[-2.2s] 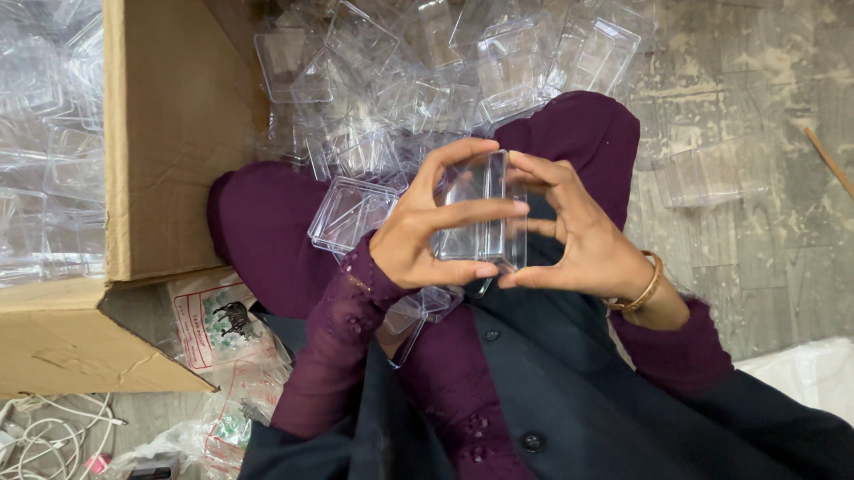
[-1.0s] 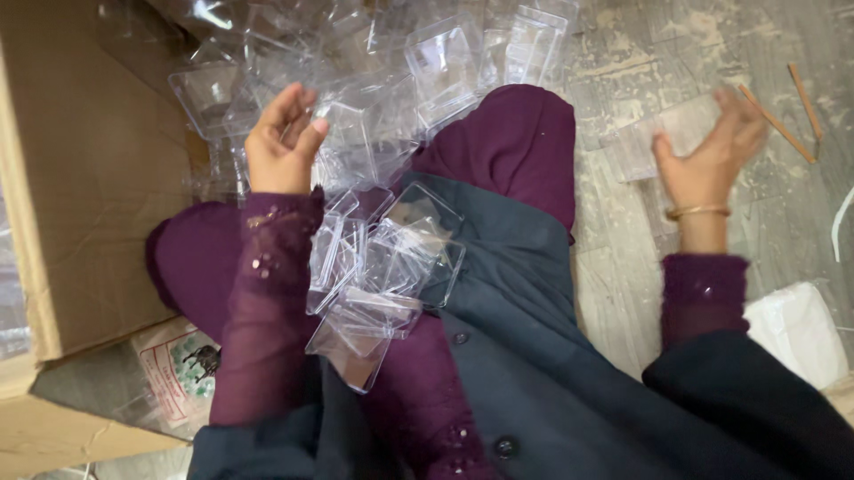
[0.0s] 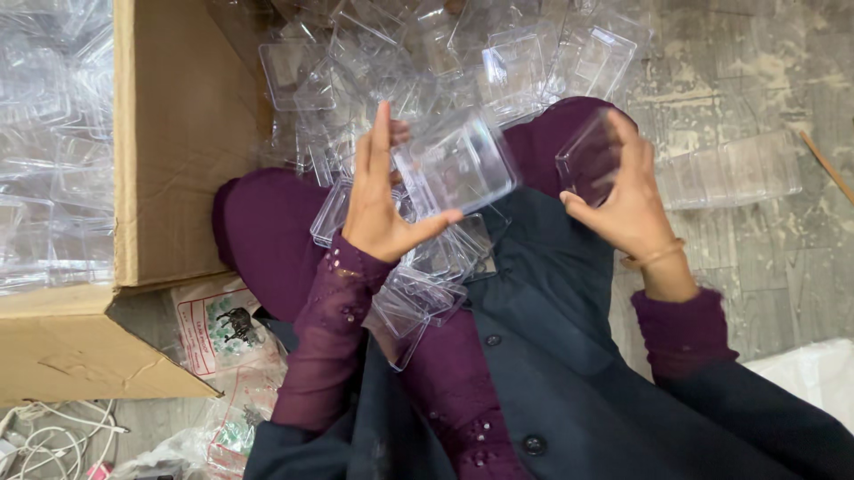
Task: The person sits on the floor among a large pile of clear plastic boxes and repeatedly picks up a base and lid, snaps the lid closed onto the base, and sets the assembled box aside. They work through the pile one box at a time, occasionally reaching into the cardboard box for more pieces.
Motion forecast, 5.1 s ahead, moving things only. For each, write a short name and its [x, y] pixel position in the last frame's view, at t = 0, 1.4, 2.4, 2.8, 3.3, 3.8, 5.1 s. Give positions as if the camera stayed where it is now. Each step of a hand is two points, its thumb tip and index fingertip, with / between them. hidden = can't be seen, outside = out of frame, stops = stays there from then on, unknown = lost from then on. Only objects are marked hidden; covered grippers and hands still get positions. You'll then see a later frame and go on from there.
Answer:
clear plastic box base: [463, 163] [474, 200] [484, 210] [580, 193] [787, 159] [799, 159] [828, 153]
clear plastic lid: [591, 160] [512, 201] [510, 211] [601, 188] [801, 151] [805, 152] [830, 146]
clear plastic box base: [440, 173] [454, 211] [485, 247] [527, 209] [530, 228] [409, 172] [394, 212]
left hand: [461, 216]/[382, 103] [513, 275]/[470, 118] [515, 245]/[517, 199] [532, 240]/[519, 158] [531, 215]/[501, 142] [322, 152]/[386, 143] [429, 256]/[370, 128]
right hand: [559, 204]/[610, 110] [513, 270]/[513, 149] [513, 267]/[507, 162] [619, 209]/[627, 123] [789, 176]/[813, 143] [752, 181]/[812, 146] [480, 227]/[476, 173]

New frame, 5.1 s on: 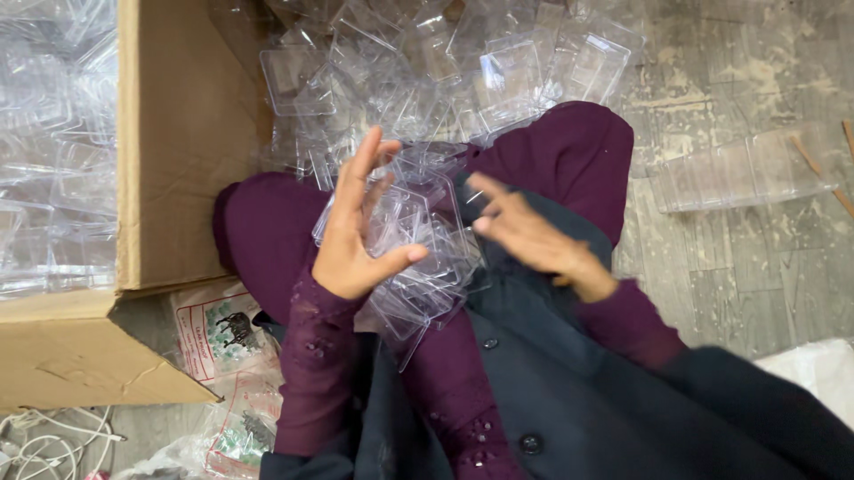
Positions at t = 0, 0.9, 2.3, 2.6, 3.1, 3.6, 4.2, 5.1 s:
clear plastic box base: [396, 213] [458, 222] [477, 225] [596, 173] outside outside hidden hidden
clear plastic lid: hidden [495, 219] [507, 222] [613, 172] outside outside hidden hidden
clear plastic box base: [507, 77] [507, 77] [507, 77] [507, 77] [507, 77] [519, 76] [407, 102] [428, 189]
clear plastic lid: hidden hidden hidden hidden hidden hidden [452, 243] [475, 197]
left hand: [431, 256]/[372, 131] [498, 293]/[461, 143] [516, 283]/[517, 222] [525, 224]/[529, 139] [476, 143]/[474, 104] [519, 96]/[487, 58] [371, 125]/[371, 105] [393, 160]/[426, 143]
right hand: [480, 229]/[475, 176] [499, 286]/[494, 164] [500, 296]/[498, 169] [609, 227]/[675, 131] [774, 171]/outside [789, 169]/outside [457, 231]/[452, 212] [469, 242]/[486, 148]

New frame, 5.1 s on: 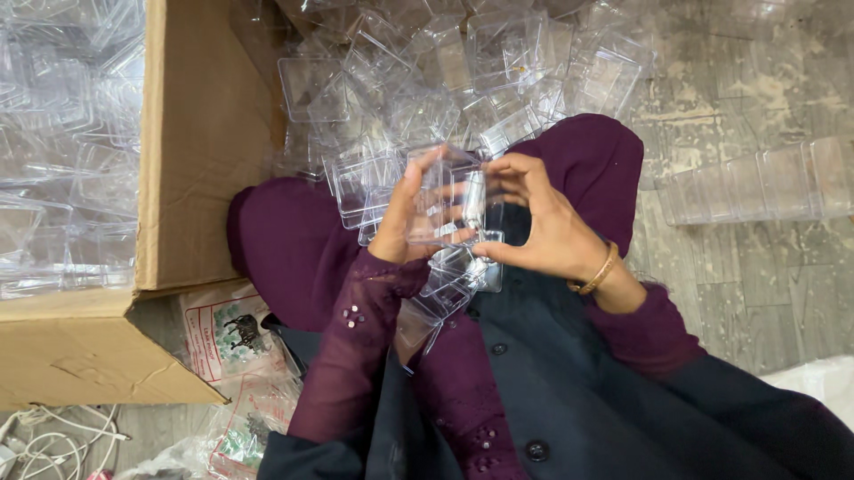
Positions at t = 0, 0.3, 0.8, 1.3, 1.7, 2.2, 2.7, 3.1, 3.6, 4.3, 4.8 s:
clear plastic box base: [440, 197] [455, 202] [464, 205] [477, 215] outside outside hidden hidden hidden hidden hidden
clear plastic lid: [487, 207] [493, 202] [497, 205] [511, 219] outside outside hidden hidden hidden hidden hidden
clear plastic box base: [315, 88] [315, 88] [315, 88] [315, 88] [315, 88] [311, 88] [322, 77] [332, 166] [374, 178] [396, 181] [421, 187]
clear plastic lid: hidden hidden hidden hidden hidden hidden hidden [404, 211] [521, 223] [435, 172] [463, 179]
left hand: [407, 169]/[439, 153] [428, 171]/[466, 164] [441, 174]/[476, 168] [459, 176]/[500, 177] [333, 119]/[312, 86] [318, 107]/[283, 75] [303, 101]/[292, 80] [303, 179]/[312, 151] [358, 194]/[360, 156] [379, 183]/[401, 141] [391, 146]/[435, 143]
right hand: [480, 251]/[499, 159] [492, 264]/[502, 143] [493, 270]/[502, 148] [495, 271]/[508, 155] outside outside [726, 167]/[759, 137] [425, 202]/[431, 175] [529, 182]/[517, 169] [436, 220]/[444, 179] [458, 244]/[460, 116]

